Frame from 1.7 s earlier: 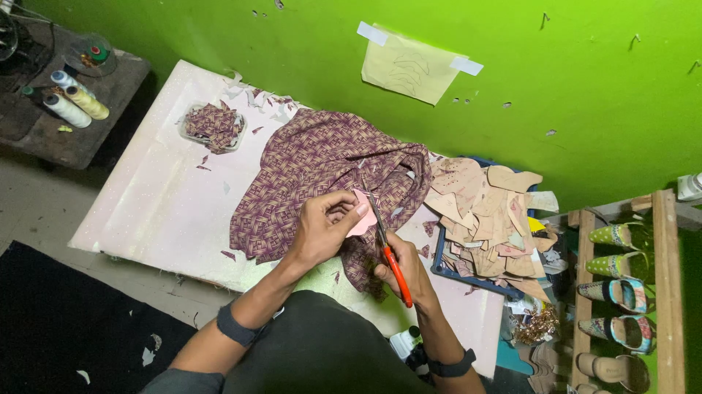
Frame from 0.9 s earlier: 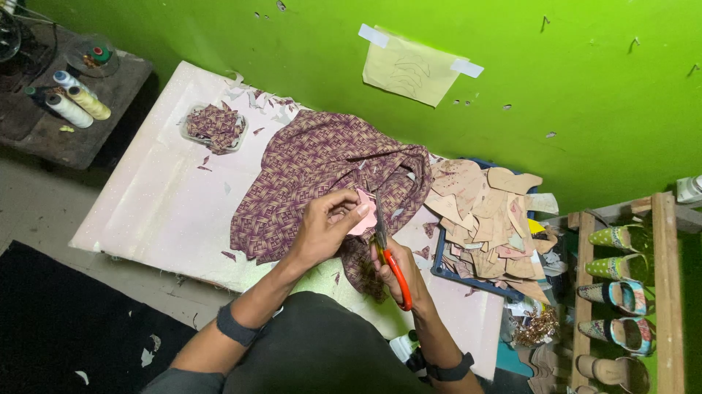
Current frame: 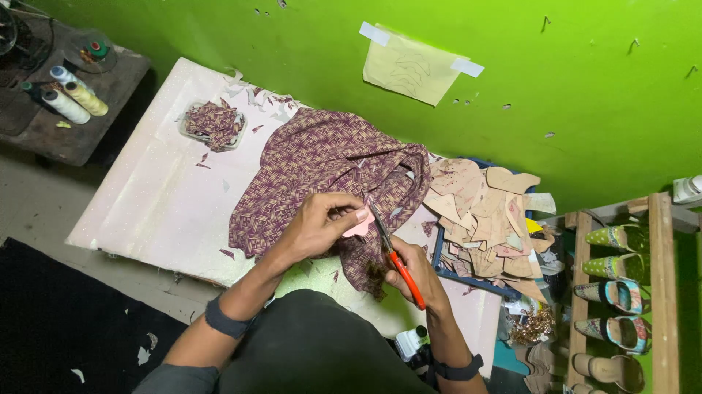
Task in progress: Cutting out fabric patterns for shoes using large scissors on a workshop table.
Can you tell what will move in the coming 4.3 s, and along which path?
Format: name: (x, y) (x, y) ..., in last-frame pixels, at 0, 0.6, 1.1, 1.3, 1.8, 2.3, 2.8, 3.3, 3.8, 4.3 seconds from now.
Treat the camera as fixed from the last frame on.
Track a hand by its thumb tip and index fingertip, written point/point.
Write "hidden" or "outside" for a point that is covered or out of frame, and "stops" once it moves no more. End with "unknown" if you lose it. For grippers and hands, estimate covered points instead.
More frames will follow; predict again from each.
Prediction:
large scissors with red and yellow handles: (392, 252) (385, 248) (385, 249) (385, 248) (383, 240) (357, 267) (365, 273) (357, 276) stops
pink pattern template: (361, 222) (364, 214) (367, 219) (368, 221) (345, 216) (327, 219) (290, 237) (193, 295) (102, 277) (37, 215)
purple patterned cloth: (322, 174) (323, 173) (341, 175) stops
small purple fabric cutout: hidden hidden hidden hidden (353, 221) (332, 228) (278, 233) (184, 279) (71, 299) (21, 215)
left hand: (362, 214)/(362, 208) (365, 207)/(365, 203) (368, 212)/(366, 209) (370, 214)/(366, 213) (348, 210)/(343, 209) (332, 221)/(330, 216) (297, 238)/(289, 236) (196, 285)/(198, 290) (54, 286)/(75, 290) (12, 231)/(11, 235)
right hand: (389, 277)/(391, 263) (374, 267)/(386, 261) (382, 275)/(380, 267) (382, 274)/(382, 266) (383, 243)/(397, 238) (373, 264)/(369, 250) (358, 271)/(366, 267) (206, 278)/(209, 277) (87, 290)/(93, 277) (32, 219)/(36, 215)

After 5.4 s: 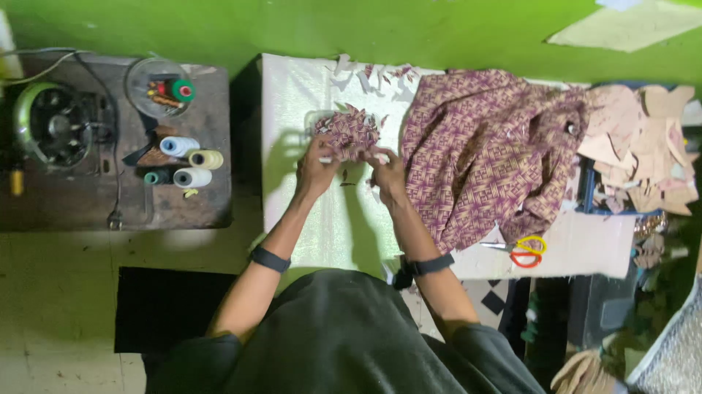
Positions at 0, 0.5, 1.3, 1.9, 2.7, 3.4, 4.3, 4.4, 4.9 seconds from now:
pink pattern template: hidden hidden hidden hidden (445, 248) (481, 277) (574, 333) (539, 328) (532, 310)
purple patterned cloth: (490, 153) (490, 153) (490, 153) (490, 153) (490, 153) (489, 170) (520, 190) (507, 178) (487, 168)
left hand: (338, 157)/(329, 138) (341, 165)/(334, 154) (336, 164)/(331, 155) (339, 176)/(336, 168) (396, 242)/(394, 236) (428, 254)/(427, 244) (458, 273)/(450, 264) (443, 254)/(462, 249) (346, 233)/(410, 241)
right hand: (363, 156)/(367, 152) (380, 149)/(381, 132) (366, 155)/(385, 144) (379, 144)/(386, 147) (443, 250)/(441, 242) (482, 275)/(480, 268) (599, 322)/(594, 316) (557, 318)/(553, 312) (548, 302)/(549, 295)

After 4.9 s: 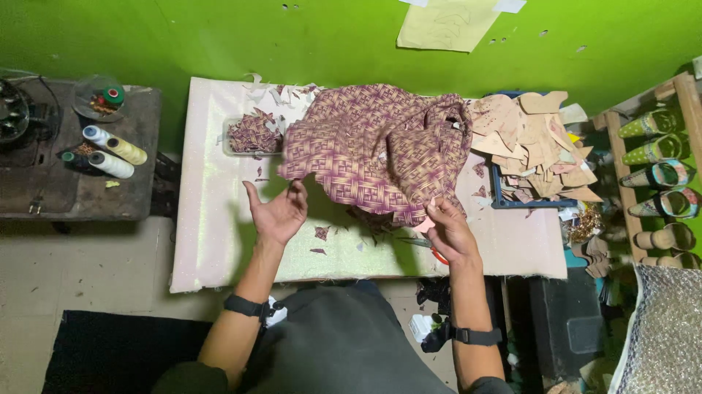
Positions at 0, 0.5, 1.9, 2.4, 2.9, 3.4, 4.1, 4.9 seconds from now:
large scissors with red and yellow handles: (428, 245) (428, 245) (428, 245) (428, 245) (428, 245) (428, 245) (428, 245) (446, 236)
pink pattern template: (424, 224) (417, 207) (359, 179) (352, 175) (346, 157) (357, 144) (356, 144) (373, 156)
purple patterned cloth: (378, 150) (376, 145) (392, 140) (392, 141) (390, 137) (396, 137) (404, 131) (416, 140)
left hand: (241, 181)/(295, 177) (267, 160)/(309, 160) (339, 165)/(357, 168) (347, 169)/(363, 166) (341, 150)/(356, 145) (351, 140)/(363, 138) (359, 150)/(360, 140) (377, 160)/(376, 150)
right hand: (432, 211)/(431, 205) (425, 190)/(419, 185) (374, 178)/(374, 175) (363, 170)/(369, 170) (362, 182)/(359, 167) (380, 144)/(381, 144) (380, 143)/(386, 140) (446, 243)/(449, 238)

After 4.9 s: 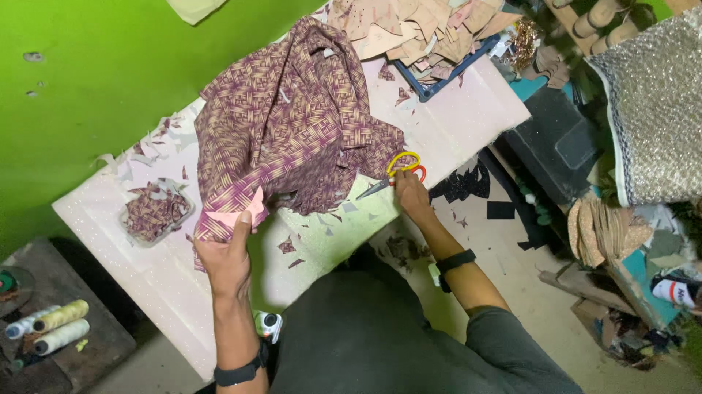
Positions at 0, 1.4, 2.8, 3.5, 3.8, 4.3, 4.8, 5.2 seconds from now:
large scissors with red and yellow handles: (395, 176) (301, 283) (265, 305) (262, 299) (268, 289) (273, 284) (278, 272) (281, 270)
pink pattern template: (241, 213) (204, 234) (216, 243) (217, 243) (215, 244) (215, 242) (224, 242) (214, 246)
purple patterned cloth: (291, 126) (244, 190) (256, 180) (259, 176) (259, 175) (263, 177) stops
left hand: (248, 214)/(239, 204) (211, 238)/(202, 223) (219, 243)/(212, 233) (224, 243)/(220, 238) (223, 244)/(218, 239) (223, 242)/(218, 238) (231, 243)/(231, 243) (221, 246)/(209, 239)
right hand: (399, 185)/(399, 178) (326, 285)/(317, 289) (301, 291)/(262, 299) (304, 281)/(276, 303) (305, 282)/(285, 296) (295, 278)/(289, 292) (307, 260)/(290, 285) (300, 265)/(304, 281)

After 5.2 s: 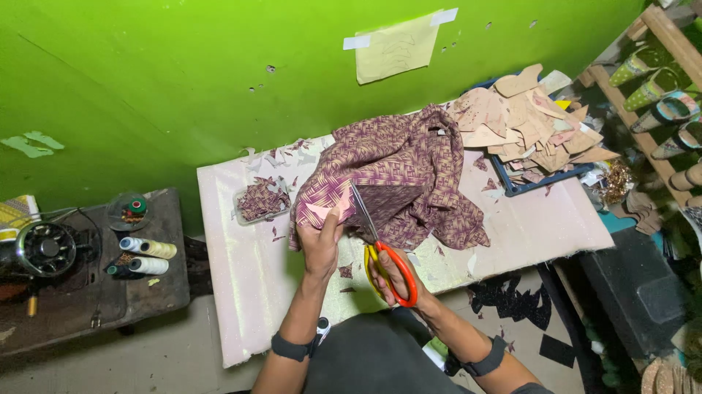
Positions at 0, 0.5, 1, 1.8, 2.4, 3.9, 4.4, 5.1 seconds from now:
large scissors with red and yellow handles: (377, 243) (391, 238) (393, 227) (403, 234) (407, 234) (403, 239) (399, 237) (385, 235)
pink pattern template: (332, 208) (335, 205) (337, 212) (332, 227) (332, 226) (346, 238) (347, 233) (354, 224)
purple patterned cloth: (389, 176) (394, 177) (391, 174) (378, 172) (375, 173) (374, 177) (376, 179) (378, 181)
left hand: (336, 210)/(331, 202) (334, 205)/(332, 193) (335, 215)/(333, 201) (331, 233)/(333, 208) (329, 233)/(334, 208) (346, 245)/(349, 228) (345, 239)/(348, 220) (352, 230)/(353, 211)
right hand: (387, 252)/(376, 274) (415, 245)/(389, 264) (418, 228)/(393, 253) (435, 236)/(416, 250) (436, 250)/(422, 248) (436, 259)/(416, 247) (433, 272)/(406, 248) (420, 264)/(397, 251)

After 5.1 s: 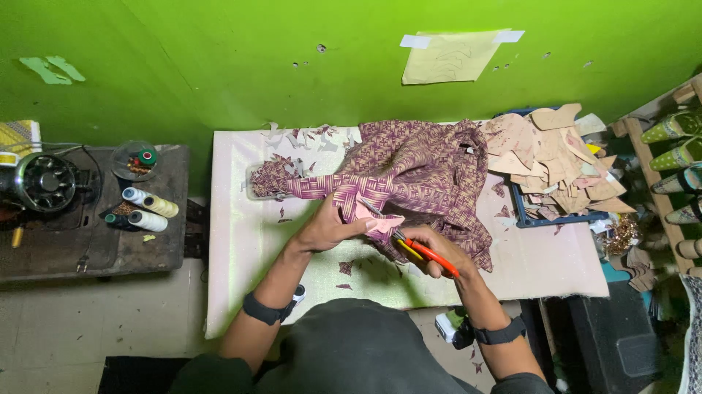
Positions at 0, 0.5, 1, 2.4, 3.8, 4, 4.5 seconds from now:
large scissors with red and yellow handles: (403, 239) (401, 238) (398, 237) (395, 241) (420, 244) (422, 247) (417, 240)
pink pattern template: (375, 221) (380, 218) (382, 219) (377, 217) (363, 244) (362, 242) (365, 256)
left hand: (372, 227)/(377, 208) (378, 222)/(381, 203) (380, 224)/(380, 205) (373, 222)/(376, 190) (354, 248)/(366, 226) (350, 247)/(355, 223) (356, 261)/(374, 235)
right hand: (435, 275)/(409, 257) (430, 267)/(404, 257) (424, 265)/(402, 260) (430, 257)/(393, 269) (457, 260)/(424, 264) (462, 259)/(428, 265) (456, 254)/(426, 257)

